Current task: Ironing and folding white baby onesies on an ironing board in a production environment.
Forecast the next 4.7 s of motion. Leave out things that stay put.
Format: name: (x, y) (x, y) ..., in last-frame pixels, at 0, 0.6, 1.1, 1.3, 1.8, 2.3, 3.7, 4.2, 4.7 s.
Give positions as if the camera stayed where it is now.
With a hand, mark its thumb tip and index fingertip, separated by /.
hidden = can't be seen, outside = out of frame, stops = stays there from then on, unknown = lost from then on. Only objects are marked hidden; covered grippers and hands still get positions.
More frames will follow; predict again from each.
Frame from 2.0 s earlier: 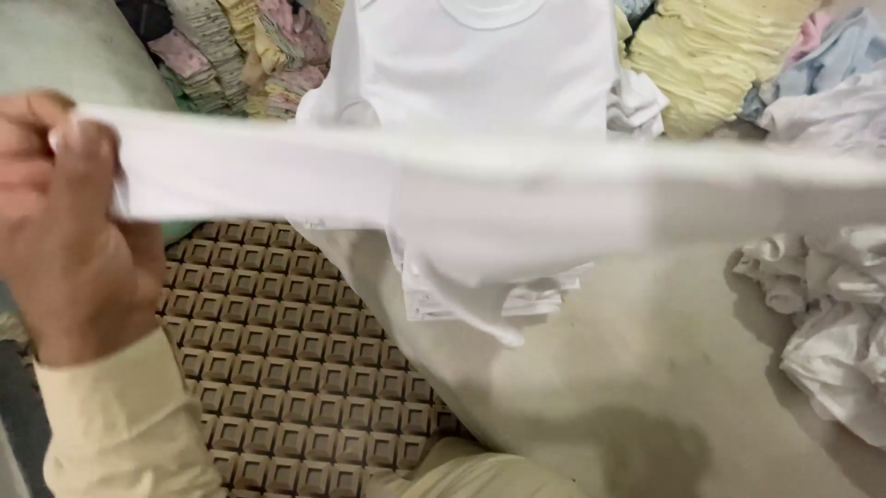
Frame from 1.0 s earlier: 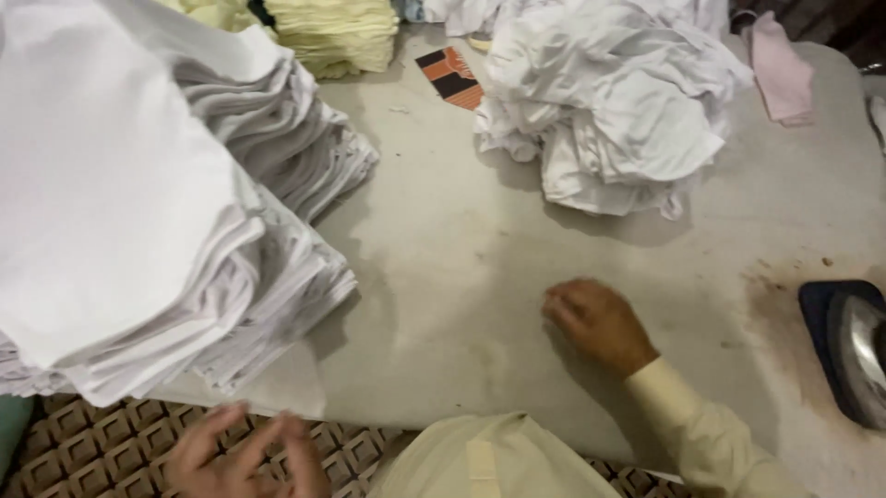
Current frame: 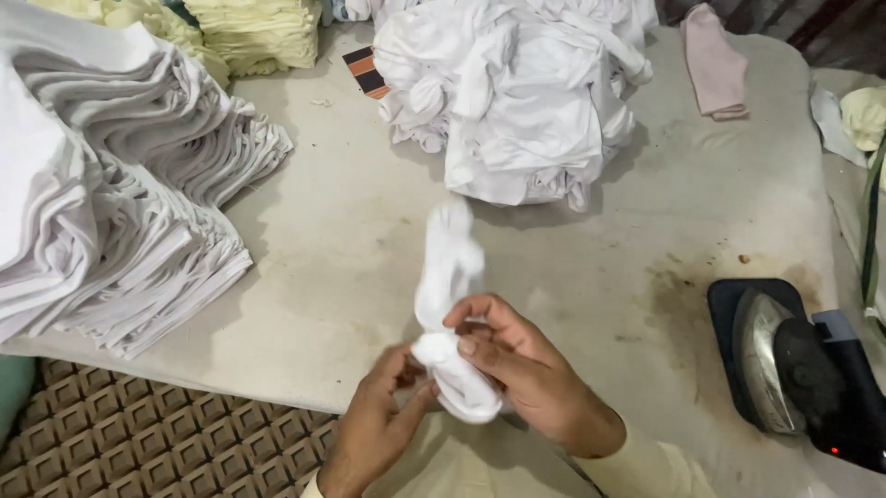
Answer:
white long-sleeved baby shirt: (454, 332) (398, 413) (357, 417) (362, 407) (442, 439) (483, 306) (467, 334) stops
left hand: (440, 388)/(422, 345) (352, 416)/(353, 407) (230, 412)/(222, 408) (234, 393)/(247, 362) (322, 362)/(349, 359) (401, 375)/(413, 364) (323, 284)/(313, 277) (304, 304)/(278, 284) (443, 296)/(423, 255)
right hand: (468, 334)/(455, 324) (439, 469)/(451, 384) (483, 448)/(470, 406) (482, 421)/(484, 384) (560, 414)/(549, 437) (559, 385)/(548, 355) (442, 266)/(447, 264) (440, 287)/(430, 271) (407, 416)/(413, 394)

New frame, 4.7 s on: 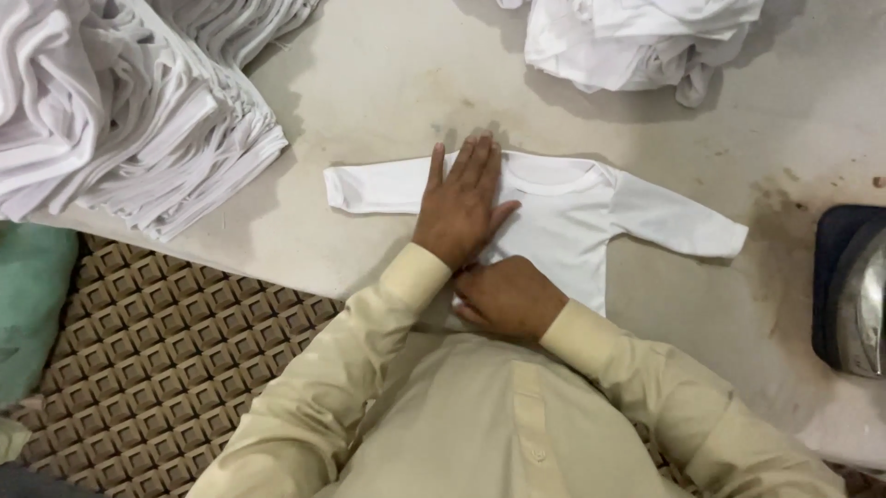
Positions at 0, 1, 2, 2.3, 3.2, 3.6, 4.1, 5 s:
white long-sleeved baby shirt: (540, 242) (546, 231) (556, 227) (552, 225) (539, 229) (539, 229) (532, 243) (530, 245)
black and silver steam iron: (862, 304) (862, 304) (862, 304) (862, 304) (791, 272) (622, 206) (537, 180) (474, 267)
left hand: (509, 197)/(489, 146) (583, 184)/(590, 172) (588, 164)/(607, 152) (640, 219)/(626, 166) (630, 221)/(625, 157) (398, 185)/(357, 146) (331, 202)/(322, 176) (327, 191)/(287, 175)
right hand: (460, 321)/(465, 299) (768, 215)/(806, 195) (740, 215)/(742, 198) (722, 205)/(730, 179) (812, 254)/(832, 225) (616, 173)/(629, 154) (516, 176)/(511, 143) (420, 261)/(437, 226)

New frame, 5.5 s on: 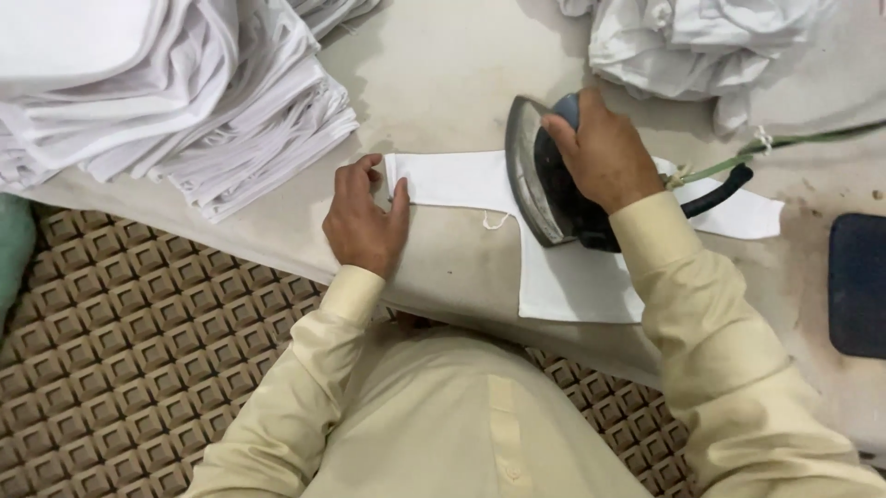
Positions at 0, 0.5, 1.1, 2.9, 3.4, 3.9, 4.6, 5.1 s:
white long-sleeved baby shirt: hidden hidden hidden hidden outside outside (569, 297) (523, 333)
black and silver steam iron: (565, 180) (701, 296) (876, 329) (866, 281) stops
right hand: (546, 126)/(575, 123) (705, 253)/(731, 255) outside (482, 203)/(466, 165) (792, 41)/(802, 8) (810, 79)/(797, 71) (647, 357)/(636, 302) (592, 372)/(575, 349)

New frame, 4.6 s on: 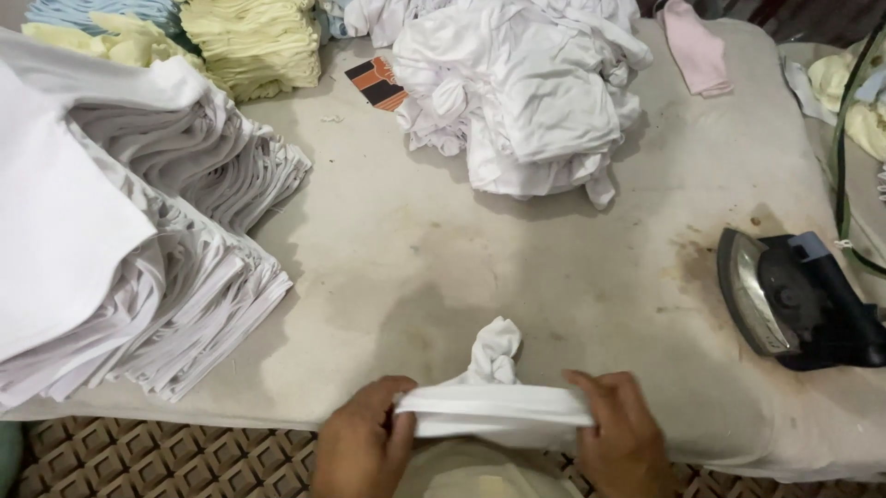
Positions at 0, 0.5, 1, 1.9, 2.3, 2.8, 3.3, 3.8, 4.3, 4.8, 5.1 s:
white long-sleeved baby shirt: (494, 394) (469, 438) (495, 295) (520, 325) (517, 323) (517, 324) (512, 327) (511, 325) (519, 323) (511, 333) (511, 333)
left hand: (409, 415)/(420, 395) (378, 447)/(413, 433) (347, 394)/(360, 420) (466, 407)/(473, 391) (438, 229)/(422, 215) (372, 290)/(362, 289) (388, 282)/(382, 278) (363, 302)/(336, 288) (458, 290)/(437, 253) (511, 399)/(502, 343) (524, 313)/(529, 301)
right hand: (591, 433)/(561, 381) (552, 462)/(535, 440) (646, 387)/(630, 344) (605, 400)/(590, 389) (578, 247)/(577, 214) (508, 283)/(496, 277) (481, 268)/(475, 253) (485, 280)/(469, 264) (461, 396)/(466, 381) (536, 397)/(534, 382) (628, 314)/(644, 293)

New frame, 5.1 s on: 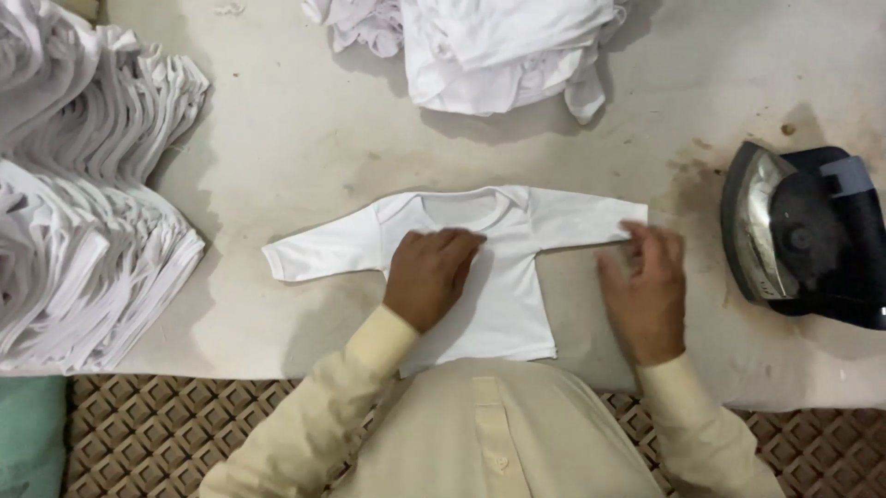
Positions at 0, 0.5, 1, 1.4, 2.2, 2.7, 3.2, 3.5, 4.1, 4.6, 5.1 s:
black and silver steam iron: (803, 238) (803, 238) (803, 238) (803, 238) (803, 238) (690, 248) (530, 221) (517, 205) (430, 223) (301, 264) (432, 303)
left hand: (474, 261)/(481, 245) (493, 209)/(495, 197) (494, 193)/(491, 177) (498, 192)/(504, 180) (549, 237)/(529, 185) (544, 241)/(526, 185) (444, 252)/(422, 212) (440, 249)/(409, 207) (282, 268)/(271, 249) (227, 286)/(212, 272) (284, 279)/(226, 262)
right hand: (594, 260)/(618, 233) (638, 208)/(654, 186) (643, 223)/(646, 190) (639, 215)/(638, 194) (652, 214)/(690, 169) (695, 239)/(721, 213) (497, 180)/(524, 174) (485, 160)/(505, 137) (411, 229)/(400, 201) (249, 271)/(258, 244) (401, 286)/(425, 253)

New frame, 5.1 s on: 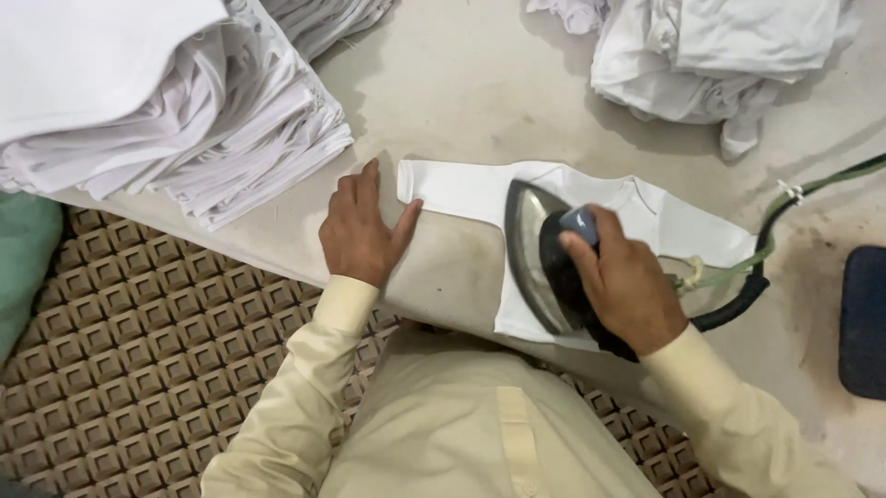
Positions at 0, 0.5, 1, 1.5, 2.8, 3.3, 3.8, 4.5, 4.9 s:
white long-sleeved baby shirt: (579, 256) (579, 256) (579, 256) (579, 256) (298, 211) outside outside stops
black and silver steam iron: (570, 266) (553, 235) (664, 302) (674, 301) hidden hidden outside outside hidden
left hand: (417, 201)/(367, 165) (410, 202)/(371, 165) (475, 238)/(462, 200) (579, 315)/(566, 246) outside outside unknown
right hand: (557, 239)/(575, 218) (528, 196)/(553, 180) (677, 261)/(702, 256) (706, 255)/(721, 259) (622, 110)/(612, 102) outside (516, 224)/(511, 195) (791, 54)/(785, 52) (818, 33)/(803, 38)

